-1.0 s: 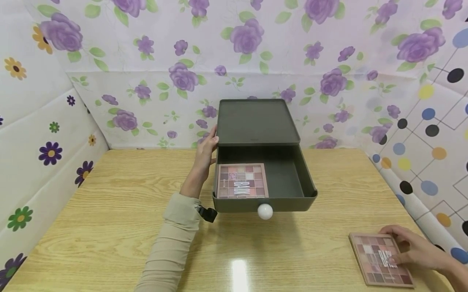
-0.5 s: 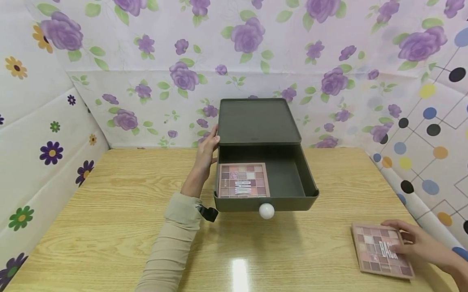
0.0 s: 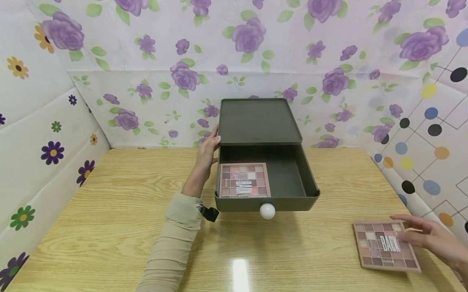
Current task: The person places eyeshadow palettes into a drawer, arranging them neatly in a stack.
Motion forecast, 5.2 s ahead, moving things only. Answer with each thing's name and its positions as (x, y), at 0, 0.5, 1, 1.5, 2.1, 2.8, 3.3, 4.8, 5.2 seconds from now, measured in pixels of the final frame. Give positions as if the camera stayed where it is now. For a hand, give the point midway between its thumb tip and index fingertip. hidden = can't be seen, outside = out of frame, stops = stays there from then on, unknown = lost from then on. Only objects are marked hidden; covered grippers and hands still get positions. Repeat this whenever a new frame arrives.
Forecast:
pink eyeshadow palette: (385, 245) (385, 238) (387, 227) (387, 217) (386, 207) (362, 185) (338, 175) (266, 167) (252, 169)
right hand: (386, 222) (388, 215) (394, 207) (397, 198) (396, 187) (372, 165) (349, 156) (279, 147) (265, 152)

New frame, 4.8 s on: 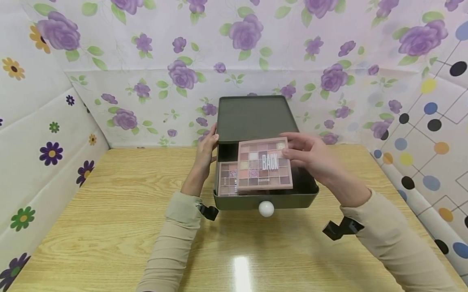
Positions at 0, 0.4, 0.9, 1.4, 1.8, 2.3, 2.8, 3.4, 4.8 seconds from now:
pink eyeshadow palette: (264, 165) (250, 168) (243, 174) stops
right hand: (277, 145) (263, 150) (256, 156) (259, 163) (271, 166) (278, 188) (267, 209) (262, 205) unknown

